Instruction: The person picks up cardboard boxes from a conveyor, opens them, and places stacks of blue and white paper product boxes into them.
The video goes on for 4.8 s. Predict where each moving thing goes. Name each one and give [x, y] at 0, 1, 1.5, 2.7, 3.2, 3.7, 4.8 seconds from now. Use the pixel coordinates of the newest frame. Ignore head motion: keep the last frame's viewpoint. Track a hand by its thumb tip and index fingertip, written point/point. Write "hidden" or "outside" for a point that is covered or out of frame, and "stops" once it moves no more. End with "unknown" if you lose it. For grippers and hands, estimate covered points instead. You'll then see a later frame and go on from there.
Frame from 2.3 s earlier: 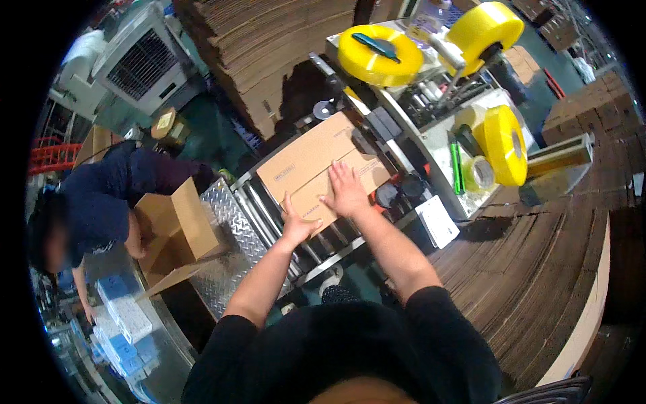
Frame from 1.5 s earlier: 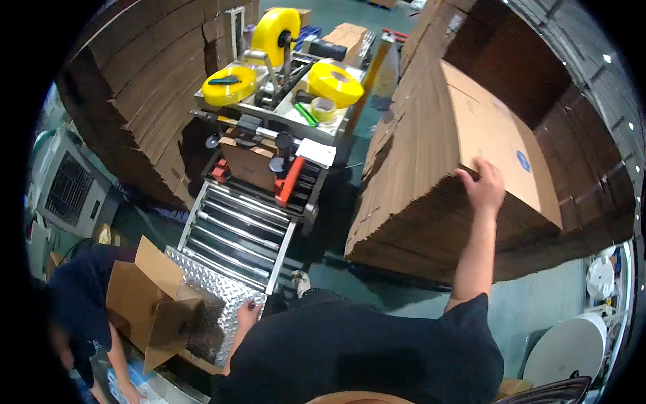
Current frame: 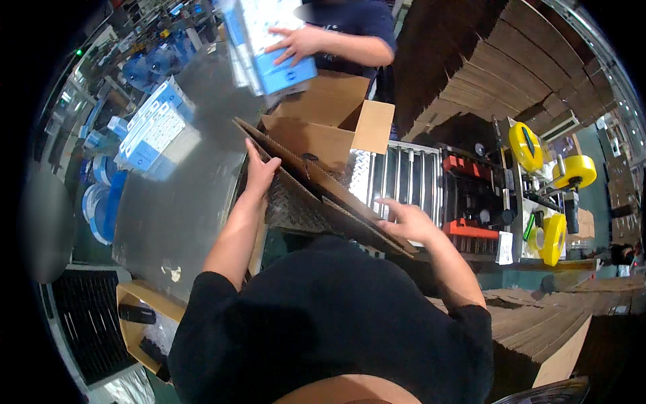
brown cardboard box: [323, 192] [359, 175] [351, 192] [312, 176] [313, 174] [319, 163] [295, 172]
left hand: [277, 158]/[248, 139] [305, 195]/[303, 177] [336, 217]/[342, 193] [256, 169]/[252, 162] [252, 166]/[251, 159] [257, 153]/[269, 160] [214, 161]/[210, 162]
right hand: [382, 225]/[379, 201] [366, 230]/[379, 226] [398, 186]/[412, 154] [380, 200]/[391, 202] [376, 213]/[376, 216] [343, 174]/[350, 155] [294, 190]/[292, 179]

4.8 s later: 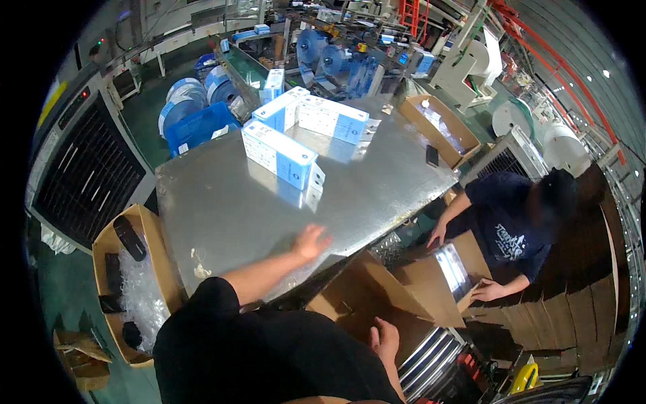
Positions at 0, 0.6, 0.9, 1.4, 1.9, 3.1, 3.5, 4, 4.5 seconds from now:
three blue and white product boxes: [278, 129] [292, 131] [297, 134] [302, 168] [269, 245] [373, 308] [364, 310] stops
three blue and white product boxes: hidden hidden hidden hidden hidden [330, 137] [330, 137] [318, 118] [312, 140]
left hand: [329, 240]/[322, 230] [321, 183]/[323, 170] [287, 113]/[268, 101] [286, 179]/[276, 151] [238, 231]/[242, 239] [286, 299]/[285, 286] [257, 306]/[252, 296] [346, 148]/[350, 124] [336, 137]/[342, 111]
right hand: [372, 329]/[378, 319] [340, 303]/[343, 303] [357, 300]/[360, 298] [314, 202]/[328, 202] [294, 264]/[300, 261] [361, 318]/[377, 302] [353, 327]/[362, 307] [380, 317]/[387, 312] [365, 243]/[388, 213]

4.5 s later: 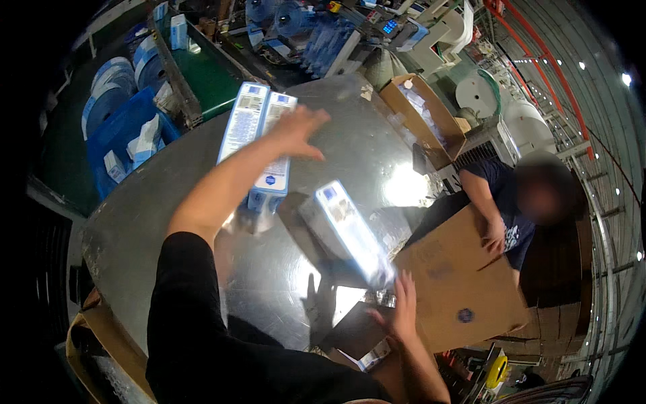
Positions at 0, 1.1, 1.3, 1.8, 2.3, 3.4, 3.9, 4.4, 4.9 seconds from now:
brown cardboard box: [363, 343] [363, 343] [363, 343] [363, 343] [363, 343] [363, 343] [363, 343] [374, 356] [371, 361]
three blue and white product boxes: [283, 167] [304, 335] [409, 321] [373, 351] [375, 357] [375, 357] [375, 357] [375, 357] hidden
small clear plastic bag: hidden hidden hidden hidden [136, 386] [367, 360] [376, 345] hidden hidden
left hand: [317, 160]/[326, 115] [262, 351]/[253, 311] [337, 374]/[340, 341] [315, 387]/[303, 369] [142, 385]/[136, 381] [324, 397]/[318, 381] [338, 375]/[334, 351] [344, 370]/[355, 345] [338, 364]/[330, 337]
right hand: [369, 309]/[397, 278] [336, 349]/[327, 323] [415, 373]/[424, 346] [383, 370]/[392, 344] [349, 371]/[354, 356] [371, 358]/[372, 358] [378, 349]/[387, 345] [388, 369]/[391, 356] [373, 385]/[385, 369]

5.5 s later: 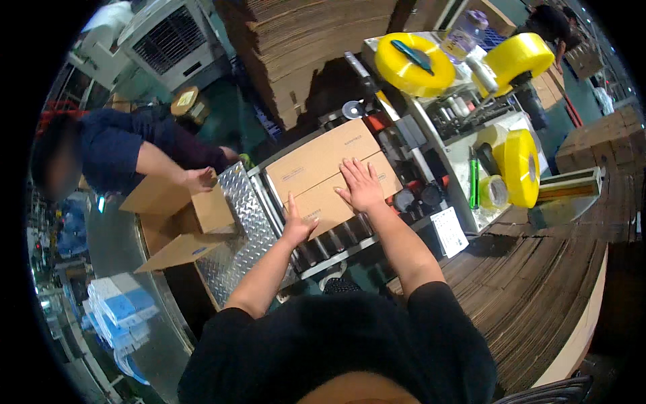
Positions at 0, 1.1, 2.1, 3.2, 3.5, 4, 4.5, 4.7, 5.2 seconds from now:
brown cardboard box: [331, 177] [377, 218] hidden hidden hidden hidden hidden hidden hidden
brown cardboard box: [583, 328] [553, 361] [211, 333] [227, 305] [222, 291] [223, 282] [210, 293] [197, 295] [192, 301]
left hand: [318, 223]/[288, 194] [245, 292]/[240, 284] [160, 328]/[146, 329] [232, 325]/[217, 299] [205, 306]/[192, 294] [175, 300]/[193, 290] [190, 304]/[189, 301] [177, 306]/[176, 304] [180, 312]/[176, 306]
right hand: [338, 190]/[345, 165] [512, 385]/[519, 384] [279, 279]/[295, 269] [239, 267]/[231, 246] [265, 256]/[267, 236] [272, 296]/[268, 257] [248, 334]/[246, 326] [247, 342]/[246, 334] [120, 320]/[111, 321]

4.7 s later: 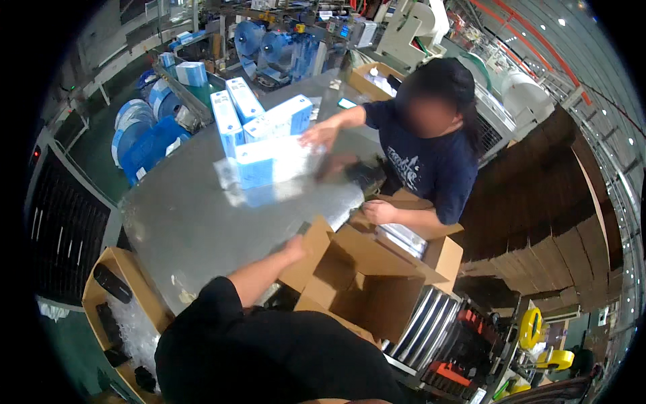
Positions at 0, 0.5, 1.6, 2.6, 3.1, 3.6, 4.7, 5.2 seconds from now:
three blue and white product boxes: hidden [222, 129] [222, 129] [222, 129] [222, 129] [222, 129] [216, 131] [209, 167]
left hand: [308, 250]/[303, 244] [313, 259]/[313, 251] [316, 258]/[316, 247] [314, 250]/[315, 244] [316, 250]/[318, 243] [332, 244]/[330, 252] [240, 160]/[246, 144] [227, 206]/[213, 173]
right hand: [331, 345]/[334, 339] [333, 202]/[329, 183] [406, 357]/[422, 351] [286, 286]/[291, 270] [292, 281]/[297, 266] [347, 250]/[337, 256] [316, 182]/[308, 147] [266, 211]/[288, 192]

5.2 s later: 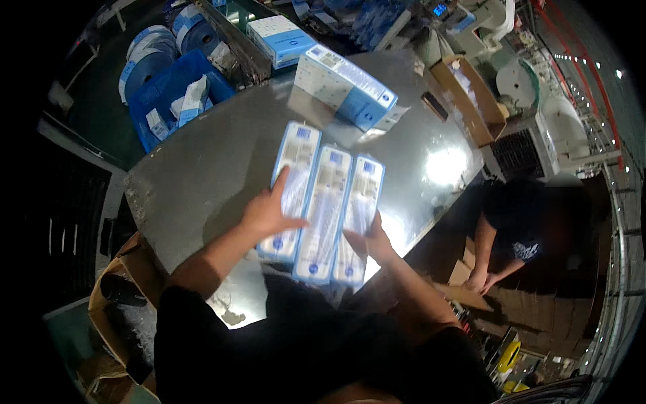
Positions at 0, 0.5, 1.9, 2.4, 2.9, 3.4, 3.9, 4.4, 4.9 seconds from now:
three blue and white product boxes: [325, 210] [332, 296] [391, 311] [390, 310] [401, 317] stops
three blue and white product boxes: [323, 71] [323, 71] [323, 71] [323, 71] [323, 71] [358, 159] [356, 144] [357, 158] [338, 278]
left hand: [303, 221]/[281, 165] [274, 279]/[272, 263] [251, 332]/[241, 320] [262, 318]/[255, 306] [335, 193]/[336, 171] [332, 202]/[365, 174] [351, 143]/[358, 124] [346, 146]/[328, 104] [300, 264]/[286, 231]
right hand: [348, 231]/[370, 205] [349, 295]/[347, 261] [389, 303]/[390, 291] [369, 306]/[373, 292] [402, 304]/[405, 297] [393, 193]/[404, 178] [392, 277]/[389, 226] [408, 188]/[426, 185] [361, 290]/[352, 274]

